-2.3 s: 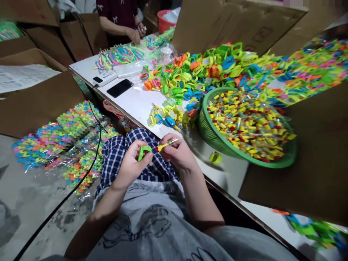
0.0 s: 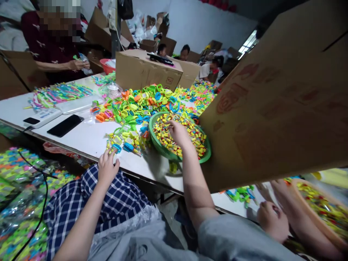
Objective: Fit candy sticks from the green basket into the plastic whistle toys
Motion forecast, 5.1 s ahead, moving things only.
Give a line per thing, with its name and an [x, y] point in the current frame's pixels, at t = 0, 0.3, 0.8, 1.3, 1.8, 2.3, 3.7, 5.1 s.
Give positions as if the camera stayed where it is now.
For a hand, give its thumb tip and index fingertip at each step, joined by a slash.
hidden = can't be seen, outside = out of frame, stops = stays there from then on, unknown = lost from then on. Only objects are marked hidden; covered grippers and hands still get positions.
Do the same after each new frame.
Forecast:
green plastic whistle toy: hidden hidden hidden hidden hidden hidden [102, 198] [112, 197]
left hand: [116, 159]/[117, 151] [117, 160]/[118, 152] [116, 160]/[118, 153] [115, 161]/[118, 154] [114, 161]/[118, 155] [114, 161]/[118, 155] [105, 200]/[106, 188] [122, 192]/[120, 191]
right hand: [167, 132]/[163, 127] [175, 137]/[180, 135] [161, 112]/[164, 112] [137, 124]/[138, 123] [141, 124]/[135, 127] unknown

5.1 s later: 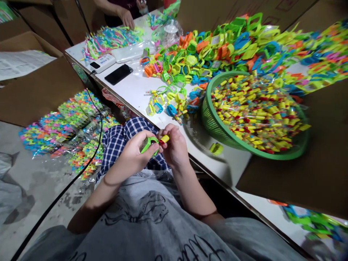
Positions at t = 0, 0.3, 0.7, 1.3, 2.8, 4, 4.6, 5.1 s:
green plastic whistle toy: [150, 144] [149, 145] [151, 144] [151, 143] [147, 145] [157, 143] [161, 154] [157, 150]
yellow and red candy stick: [165, 139] [164, 139] [171, 138] [165, 138] [161, 139] [169, 128] hidden hidden
left hand: [160, 144]/[157, 143] [159, 144]/[157, 144] [159, 143]/[159, 142] [159, 142]/[158, 142] [153, 143]/[153, 144] [162, 143]/[161, 143] [163, 153]/[163, 152] [161, 150]/[161, 150]
right hand: [174, 127]/[165, 134] [170, 129]/[165, 135] [184, 124]/[172, 133] [174, 126]/[165, 134] [163, 133]/[163, 137] [169, 121]/[167, 130] [263, 95]/[255, 92] [224, 102]/[222, 100]

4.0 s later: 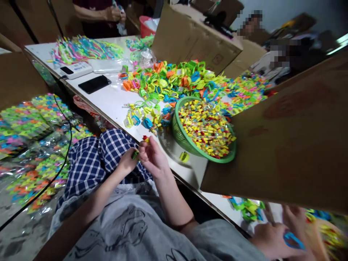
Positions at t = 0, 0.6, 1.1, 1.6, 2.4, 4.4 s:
green plastic whistle toy: [135, 154] [138, 166] [135, 162] [127, 163] [130, 171] hidden
yellow and red candy stick: hidden hidden hidden [157, 153] [147, 162] hidden
left hand: [140, 154]/[139, 154] [141, 164]/[141, 163] [139, 162]/[138, 161] [137, 161]/[133, 160] [141, 170]/[135, 168] [134, 133]/[136, 126]
right hand: [147, 135]/[145, 143] [210, 117]/[206, 114] [187, 120]/[186, 118] [157, 155]/[159, 149] [146, 166]/[146, 160] [182, 114]/[179, 113]

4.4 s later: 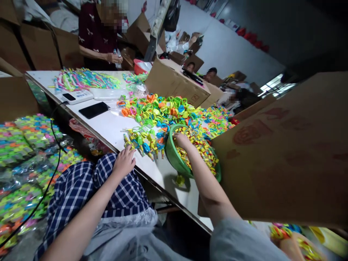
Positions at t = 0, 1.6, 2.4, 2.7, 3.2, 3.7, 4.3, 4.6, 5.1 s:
yellow plastic whistle toy: hidden hidden [122, 168] [122, 179] [136, 183] [136, 169] [137, 183] [134, 187] [133, 189]
yellow and red candy stick: hidden hidden [138, 162] [143, 173] [154, 175] [157, 169] [158, 177] [158, 177] [151, 178]
left hand: [134, 157]/[136, 150] [133, 157]/[136, 151] [131, 170]/[126, 157] [135, 179]/[126, 170] [134, 181]/[133, 168] [139, 171]/[130, 160] [146, 190]/[140, 173] [142, 191]/[140, 180] [138, 193]/[137, 188]
right hand: [176, 140]/[173, 138] [151, 118]/[153, 118] [139, 164]/[134, 144] [147, 169]/[148, 162] [159, 176]/[155, 171] [162, 172]/[158, 169] [155, 181]/[152, 173] [161, 179]/[154, 174] [153, 179]/[146, 175]

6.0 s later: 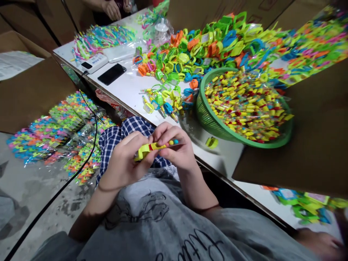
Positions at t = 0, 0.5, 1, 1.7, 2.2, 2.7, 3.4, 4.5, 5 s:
green plastic whistle toy: hidden hidden hidden hidden hidden hidden [135, 115] [148, 137] [149, 142]
yellow and red candy stick: hidden hidden hidden hidden hidden hidden [154, 107] [171, 133] [173, 138]
left hand: [156, 151]/[150, 155] [147, 116]/[145, 110] [152, 119]/[149, 106] [152, 120]/[150, 106] [152, 119]/[151, 105] [151, 117]/[151, 103] [126, 103]/[132, 107] [164, 136]/[155, 134] [162, 143]/[156, 138]
right hand: [161, 155]/[159, 149] [179, 106]/[173, 111] [197, 97]/[195, 88] [208, 94]/[204, 92] [186, 64]/[186, 61] [173, 77]/[176, 75] [153, 112]/[152, 106] [164, 142]/[166, 133] [166, 149]/[168, 142]

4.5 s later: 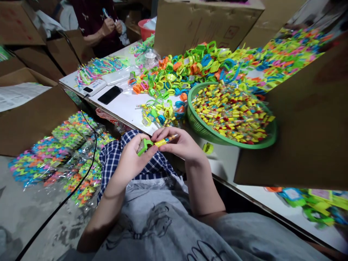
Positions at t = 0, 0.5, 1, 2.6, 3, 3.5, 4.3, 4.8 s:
yellow plastic whistle toy: hidden hidden hidden hidden [129, 116] [129, 133] [137, 145] [134, 146]
yellow and red candy stick: hidden hidden hidden hidden [145, 117] [153, 126] [143, 141] [149, 137]
left hand: [158, 145]/[151, 144] [157, 151]/[151, 147] [146, 124]/[142, 114] [146, 127]/[144, 116] [120, 119]/[133, 112] [121, 125]/[127, 125] [140, 140]/[141, 138] [144, 149]/[137, 142]
right hand: [158, 150]/[159, 143] [159, 156]/[161, 149] [163, 114]/[162, 104] [156, 84]/[159, 84] [136, 124]/[141, 124] [150, 127]/[152, 125] [143, 147]/[134, 143] [145, 138]/[146, 137]

